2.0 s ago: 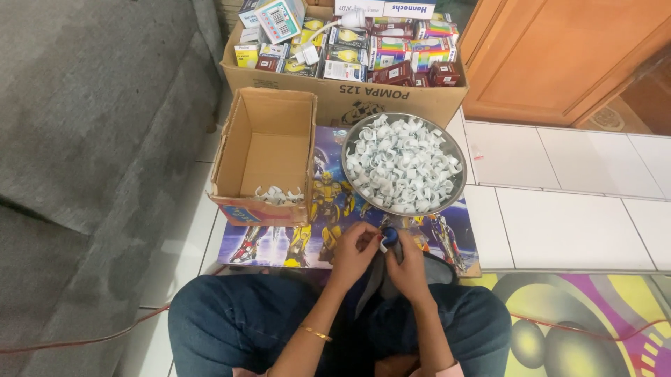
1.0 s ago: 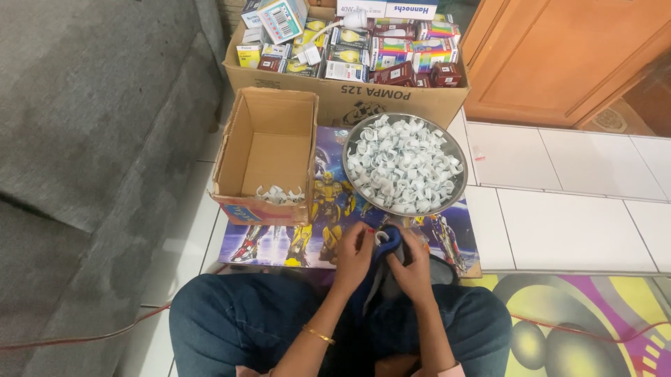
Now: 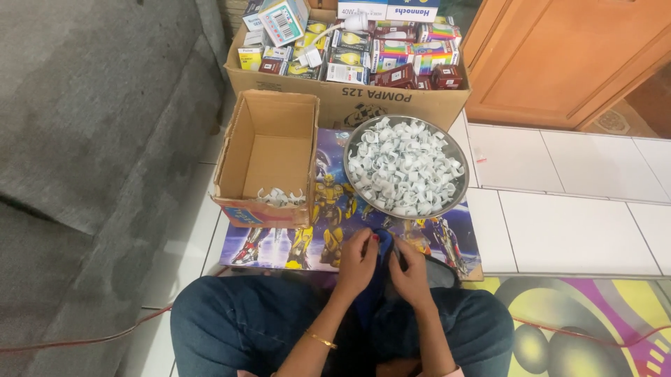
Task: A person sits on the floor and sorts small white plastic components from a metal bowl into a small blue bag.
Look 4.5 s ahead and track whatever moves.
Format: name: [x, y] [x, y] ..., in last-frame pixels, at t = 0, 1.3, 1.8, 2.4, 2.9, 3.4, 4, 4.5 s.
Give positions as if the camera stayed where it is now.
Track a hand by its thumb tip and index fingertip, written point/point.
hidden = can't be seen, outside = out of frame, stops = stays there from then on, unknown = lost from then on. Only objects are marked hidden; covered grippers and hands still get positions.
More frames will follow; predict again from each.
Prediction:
left hand: [373, 234]/[374, 251] [384, 241]/[392, 238] [378, 235]/[383, 250] [378, 236]/[383, 253] [371, 232]/[376, 244] [379, 234]/[383, 241] [386, 243]/[386, 234] [384, 241]/[385, 238]
right hand: [389, 253]/[384, 240] [393, 247]/[387, 250] [385, 251]/[384, 240] [394, 246]/[388, 250] [395, 249]/[391, 259] [391, 246]/[387, 237] [396, 244]/[387, 230] [399, 248]/[386, 243]

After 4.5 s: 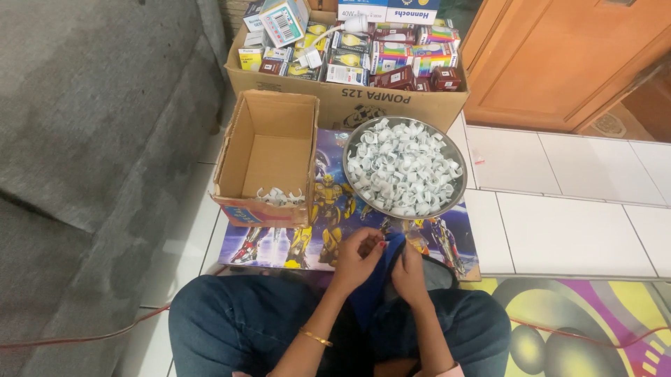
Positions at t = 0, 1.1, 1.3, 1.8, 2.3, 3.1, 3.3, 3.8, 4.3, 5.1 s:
right hand: [397, 248]/[385, 242] [383, 257]/[382, 237] [382, 257]/[384, 240] [399, 250]/[385, 244] [390, 254]/[385, 238] [394, 251]/[386, 250] [388, 254]/[384, 244] [390, 253]/[384, 244] stops

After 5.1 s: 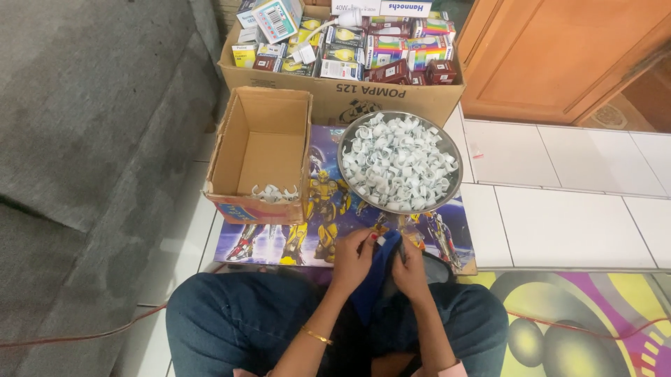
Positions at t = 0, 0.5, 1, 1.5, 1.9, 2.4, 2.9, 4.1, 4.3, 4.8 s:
left hand: [376, 231]/[382, 234] [375, 232]/[382, 234] [377, 235]/[383, 235] [374, 227]/[381, 239] [378, 232]/[385, 241] [387, 240]/[388, 228] stops
right hand: [390, 248]/[381, 244] [392, 248]/[384, 249] [389, 251]/[382, 249] [387, 248]/[383, 234] [388, 250]/[381, 241] [389, 247]/[385, 240] [386, 243]/[383, 253] stops

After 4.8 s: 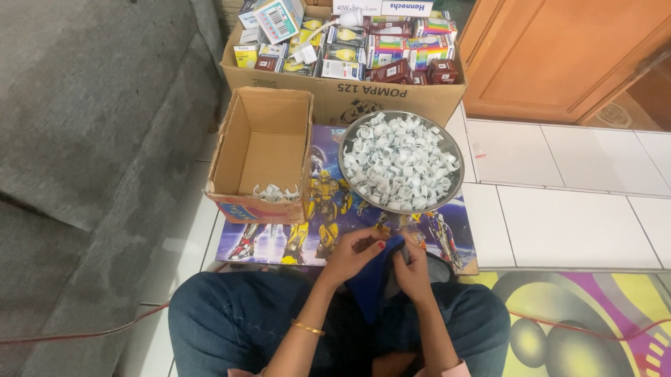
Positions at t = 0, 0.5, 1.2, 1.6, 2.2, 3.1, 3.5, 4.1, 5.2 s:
left hand: [389, 239]/[389, 238] [384, 239]/[386, 233] [375, 233]/[384, 232] [372, 230]/[385, 228] [371, 233]/[384, 229] [370, 232]/[381, 232] [376, 238]/[383, 237] [374, 235]/[383, 237] [365, 246]/[379, 239]
right hand: [392, 248]/[387, 254] [390, 249]/[386, 255] [391, 243]/[387, 252] [386, 249]/[383, 242] [389, 249]/[385, 239] [382, 242]/[382, 231] [386, 244]/[380, 233] [383, 250]/[382, 228] [380, 255]/[380, 237]

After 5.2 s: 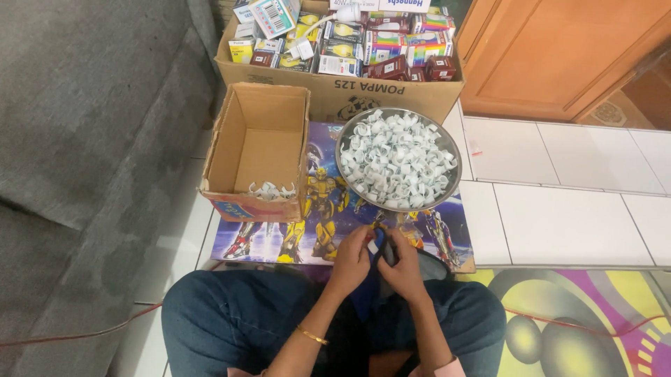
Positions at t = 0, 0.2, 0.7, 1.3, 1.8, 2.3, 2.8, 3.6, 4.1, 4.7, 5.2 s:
left hand: [363, 245]/[378, 238] [364, 246]/[378, 239] [363, 246]/[379, 233] [365, 246]/[382, 235] [366, 246]/[381, 241] [368, 234]/[374, 220] [382, 237]/[377, 226] [370, 235]/[378, 223] [368, 232]/[376, 226] [372, 238]/[374, 234] [364, 236]/[366, 233]
right hand: [378, 254]/[378, 235] [381, 250]/[379, 235] [376, 251]/[379, 235] [379, 251]/[379, 237] [385, 241]/[380, 228] [380, 243]/[382, 231] [385, 242]/[381, 234] [384, 245]/[383, 233] [378, 246]/[383, 239] stops

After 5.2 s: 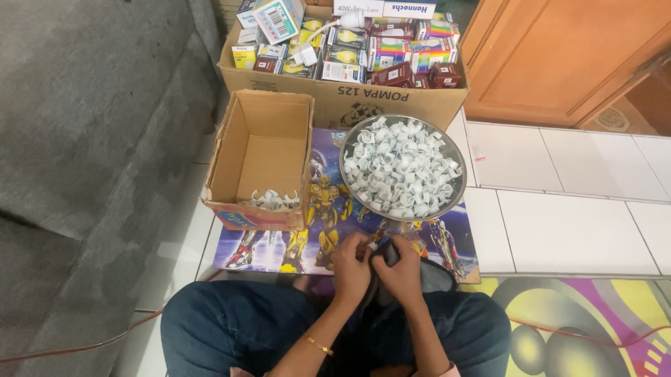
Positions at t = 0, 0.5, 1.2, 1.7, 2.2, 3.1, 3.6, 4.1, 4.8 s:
left hand: [367, 246]/[369, 243] [373, 249]/[376, 253] [370, 250]/[371, 248] [369, 247]/[370, 245] [374, 251]/[378, 250] [379, 253]/[383, 228] [384, 249]/[384, 239] [374, 242]/[380, 238] [375, 248]/[383, 235]
right hand: [377, 255]/[382, 251] [375, 256]/[382, 252] [377, 254]/[383, 252] [379, 258]/[384, 253] [378, 256]/[384, 256] [387, 255]/[383, 244] [394, 255]/[386, 244] [389, 259]/[385, 249] [388, 259]/[383, 252]

